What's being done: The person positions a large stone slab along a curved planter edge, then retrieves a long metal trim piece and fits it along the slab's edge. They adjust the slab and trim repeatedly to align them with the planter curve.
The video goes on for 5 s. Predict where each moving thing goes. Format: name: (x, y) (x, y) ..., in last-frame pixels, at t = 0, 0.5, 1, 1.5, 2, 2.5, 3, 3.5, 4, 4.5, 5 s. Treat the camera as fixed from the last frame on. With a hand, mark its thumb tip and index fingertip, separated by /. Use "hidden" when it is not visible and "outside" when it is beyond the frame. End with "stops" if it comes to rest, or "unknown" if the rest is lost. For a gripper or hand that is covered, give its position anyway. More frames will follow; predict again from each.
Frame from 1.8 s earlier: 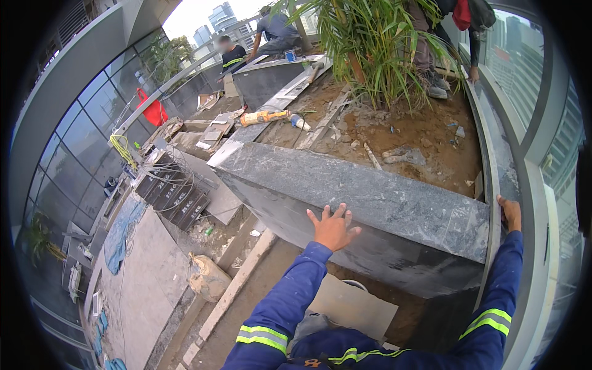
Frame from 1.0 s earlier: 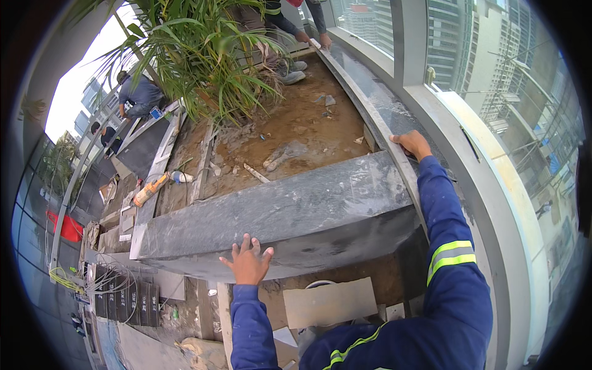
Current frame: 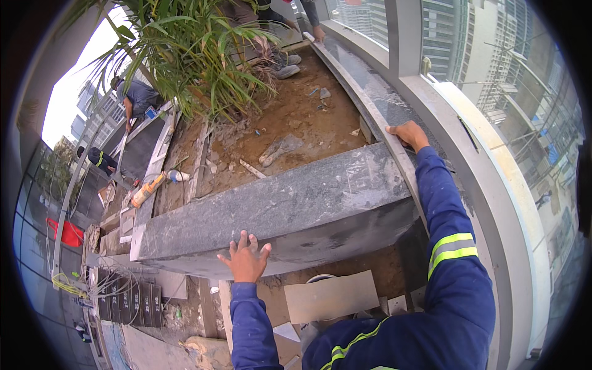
long metal bar: (400, 155) (400, 156) (398, 158) (399, 157) (398, 158) (397, 158) (407, 174) (419, 196) (440, 260) outside outside
right hand: (388, 130)/(400, 139) (388, 131)/(401, 138) (386, 132)/(398, 139) (387, 131)/(399, 139) (386, 131)/(398, 139) (386, 131)/(397, 137) (393, 181)/(411, 146) (411, 208)/(423, 180) (427, 246)/(440, 223) outside/(422, 369) outside

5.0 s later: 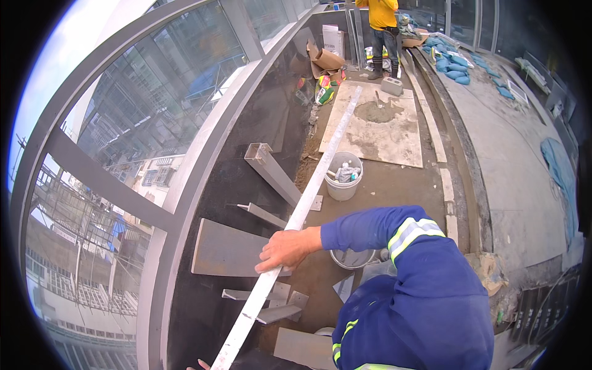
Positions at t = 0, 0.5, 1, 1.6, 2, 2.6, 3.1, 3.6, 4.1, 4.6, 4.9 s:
long metal bar: (292, 229) (290, 270) (341, 144) (364, 77) (365, 61) (319, 59) (336, 68) (345, 72) (342, 78) (354, 84) (351, 83)
left hand: outside (219, 360)/(188, 320) (219, 164)/(198, 139) (327, 30)/(311, 31) (341, 20)/(336, 25) (326, 31)/(324, 36) (326, 37)/(322, 43) (331, 42)/(326, 48) (331, 50)/(327, 57) (324, 50)/(321, 56) (318, 48)/(317, 54)
right hand: (285, 268)/(260, 270) (347, 194)/(335, 190) (374, 143)/(367, 131) (370, 104)/(371, 84) (379, 97)/(381, 79) (383, 118)/(386, 114) (380, 110)/(383, 108) (384, 107)/(387, 105) (385, 114)/(386, 111) (381, 116)/(381, 111) (377, 113)/(377, 108)

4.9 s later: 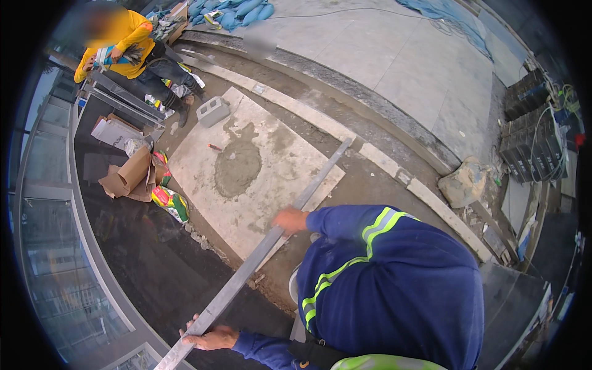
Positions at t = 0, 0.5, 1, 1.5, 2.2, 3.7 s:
long metal bar: (239, 279) (225, 297) (225, 297) (226, 295) (241, 280) outside
left hand: (182, 342)/(181, 329) (182, 343)/(181, 332) (186, 331)/(184, 322) (187, 340)/(181, 321) (295, 265)/(288, 266) (351, 288)/(353, 287)
right hand: (286, 239)/(274, 228) (286, 242)/(274, 234) (285, 241)/(277, 232) (298, 229)/(281, 209) outside (324, 351)/(320, 349)

